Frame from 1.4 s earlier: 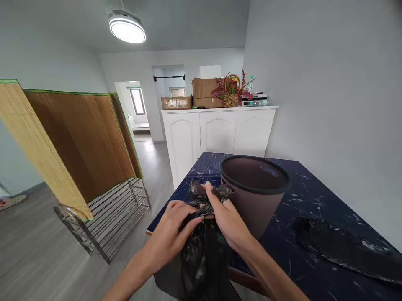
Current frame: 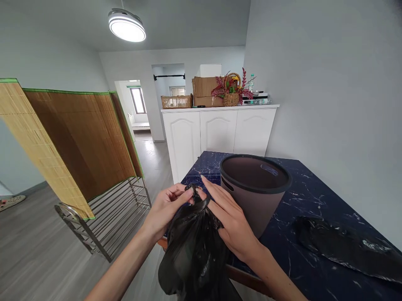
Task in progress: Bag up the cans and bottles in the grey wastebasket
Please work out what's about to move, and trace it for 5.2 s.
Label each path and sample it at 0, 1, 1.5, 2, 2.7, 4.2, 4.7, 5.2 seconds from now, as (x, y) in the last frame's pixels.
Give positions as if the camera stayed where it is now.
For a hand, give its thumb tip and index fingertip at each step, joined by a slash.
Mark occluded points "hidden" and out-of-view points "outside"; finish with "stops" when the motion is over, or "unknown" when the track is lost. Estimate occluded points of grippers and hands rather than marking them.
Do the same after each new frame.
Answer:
filled black trash bag: (193, 249) (194, 258) (264, 269) (300, 213) (315, 189) (320, 194) stops
empty black bin liner: (345, 247) (345, 247) (345, 247) (345, 247) (345, 247) (323, 248) (299, 256) (232, 248)
left hand: (197, 191)/(192, 201) (184, 199)/(183, 210) (179, 199)/(180, 204) (201, 208)/(199, 210) (199, 210)/(198, 212) (198, 211)/(198, 212) (199, 212)/(199, 212) (223, 237)/(220, 229)
right hand: (214, 210)/(197, 190) (205, 226)/(204, 227) (294, 257)/(292, 252) unknown

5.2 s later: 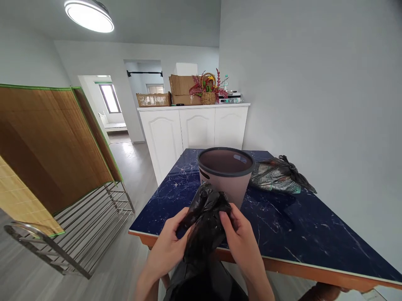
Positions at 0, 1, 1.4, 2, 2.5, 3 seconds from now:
empty black bin liner: (204, 227) (190, 225) (196, 220) (196, 221) (185, 239) (185, 234)
left hand: (198, 222)/(197, 217) (141, 218)/(133, 212) (147, 211)/(140, 199) (189, 227)/(192, 238) (161, 217)/(162, 235) (135, 223)/(142, 231)
right hand: (220, 208)/(213, 203) (237, 209)/(228, 203) (247, 206)/(236, 199) (209, 239)/(208, 218) (206, 234)/(208, 245) (259, 210)/(253, 213)

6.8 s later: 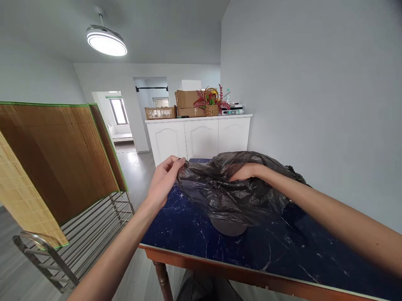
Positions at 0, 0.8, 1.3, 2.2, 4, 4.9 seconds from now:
empty black bin liner: (236, 188) (230, 177) (232, 177) (231, 186) (368, 202) (372, 211)
grey wastebasket: (229, 222) (229, 222) (229, 222) (229, 222) (345, 249) (357, 252)
left hand: (186, 159)/(180, 171) (202, 178)/(200, 183) (207, 189)/(204, 178) (186, 220)/(187, 209) (178, 215)/(177, 206) (178, 215)/(178, 207)
right hand: (223, 182)/(220, 181) (247, 152)/(239, 162) (270, 182)/(266, 175) (269, 196)/(263, 179) (343, 247)/(332, 225) (261, 235)/(259, 225)

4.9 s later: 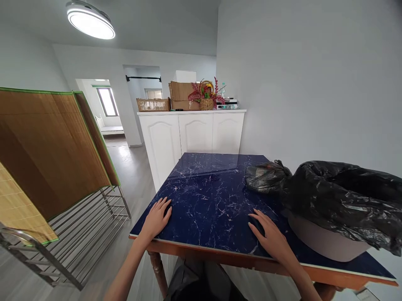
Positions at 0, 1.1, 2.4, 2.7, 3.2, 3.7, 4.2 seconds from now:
filled black trash bag: (267, 178) (267, 178) (262, 177) (262, 180) (259, 180) (253, 183) (214, 203)
right hand: (249, 224)/(248, 215) (250, 224)/(248, 216) (255, 184)/(259, 176) (248, 182)/(251, 179) (250, 183)/(252, 174) (237, 191)/(238, 186) (243, 200)/(237, 197)

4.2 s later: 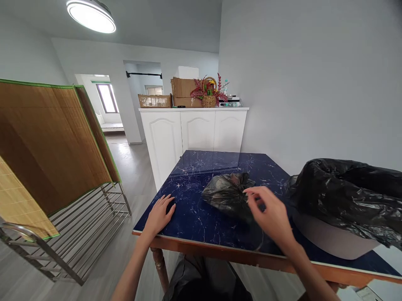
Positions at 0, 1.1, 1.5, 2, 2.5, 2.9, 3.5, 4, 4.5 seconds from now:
filled black trash bag: (229, 195) (223, 212) (226, 217) (228, 217) (231, 228) (223, 219) (214, 211) (220, 215) (221, 213)
left hand: (175, 205)/(175, 199) (219, 195)/(221, 189) (227, 197)/(225, 198) (215, 182)/(215, 185) (228, 204)/(227, 204) (214, 185)/(214, 187) (190, 172)/(187, 175) (211, 211)/(216, 199) (202, 179)/(206, 164)
right hand: (249, 195)/(243, 193) (243, 209)/(242, 211) (237, 214)/(240, 216) (259, 223)/(263, 227) (247, 226)/(247, 217) (240, 232)/(241, 235) (242, 216)/(240, 203) (246, 229)/(238, 227) (253, 263)/(235, 236)

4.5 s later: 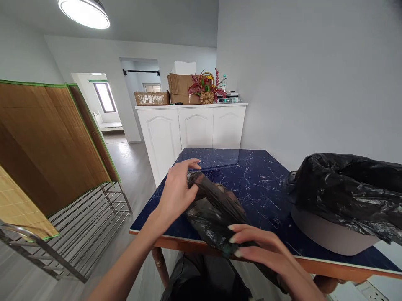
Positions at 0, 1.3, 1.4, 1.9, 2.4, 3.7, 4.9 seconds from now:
filled black trash bag: (214, 213) (211, 222) (210, 218) (214, 214) (215, 212) (209, 223) (210, 224)
clear bottle with teal cap: hidden hidden hidden hidden (212, 221) (164, 172) (164, 172)
clear bottle with teal cap: hidden (228, 212) (228, 212) (228, 212) (228, 212) (227, 215) (151, 181)
left hand: (197, 177)/(200, 163) (207, 242)/(219, 219) (208, 242)/(218, 214) (220, 233)/(220, 219) (213, 239)/(216, 211) (188, 198)/(188, 190) (162, 177)/(149, 172)
right hand: (247, 264)/(229, 237) (230, 230)/(230, 211) (229, 226)/(230, 206) (235, 243)/(233, 210) (233, 243)/(233, 210) (239, 218)/(236, 209) (221, 212)/(218, 205)

